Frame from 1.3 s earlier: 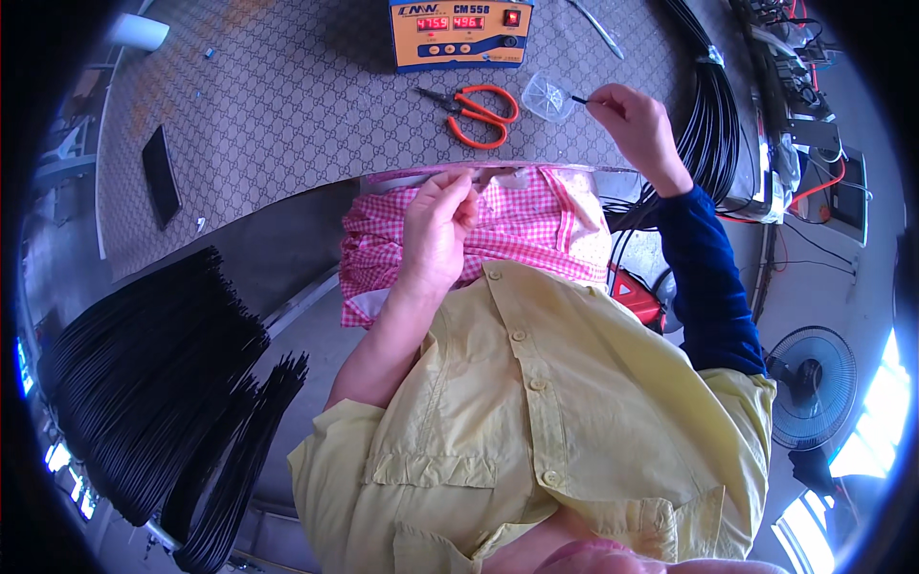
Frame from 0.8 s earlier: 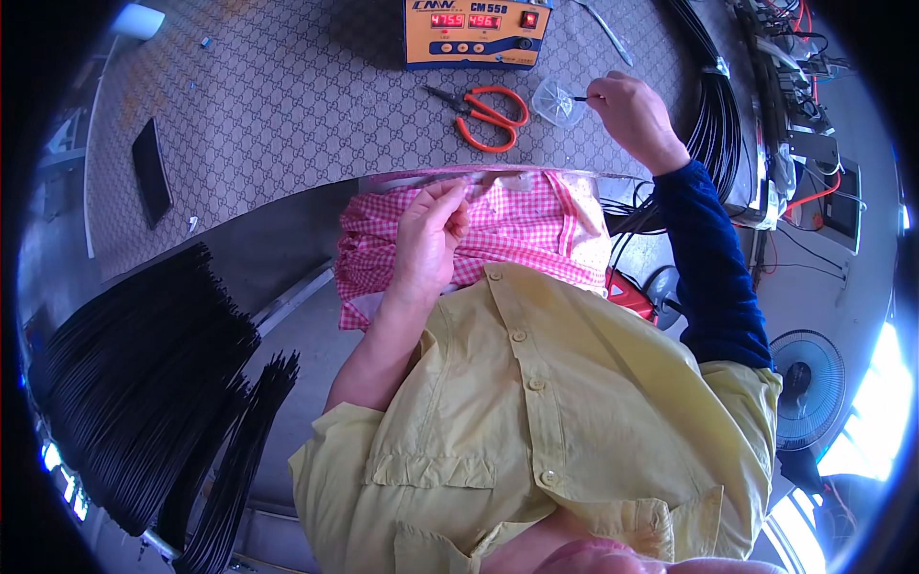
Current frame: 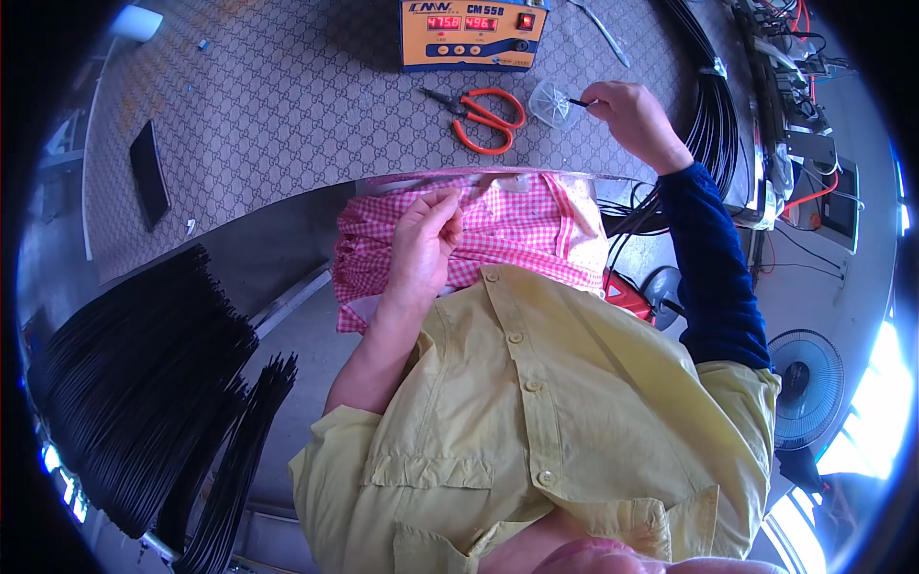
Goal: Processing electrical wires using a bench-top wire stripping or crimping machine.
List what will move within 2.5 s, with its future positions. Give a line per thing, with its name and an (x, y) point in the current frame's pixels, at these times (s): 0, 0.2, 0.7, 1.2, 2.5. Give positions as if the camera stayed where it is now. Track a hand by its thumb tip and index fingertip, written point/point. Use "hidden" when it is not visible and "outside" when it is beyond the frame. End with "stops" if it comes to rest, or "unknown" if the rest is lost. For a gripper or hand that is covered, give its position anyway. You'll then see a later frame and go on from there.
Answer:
left hand: (450, 196)/(452, 194) (450, 197)/(454, 193) (507, 138)/(523, 146) (550, 103)/(563, 109) (527, 91)/(550, 106)

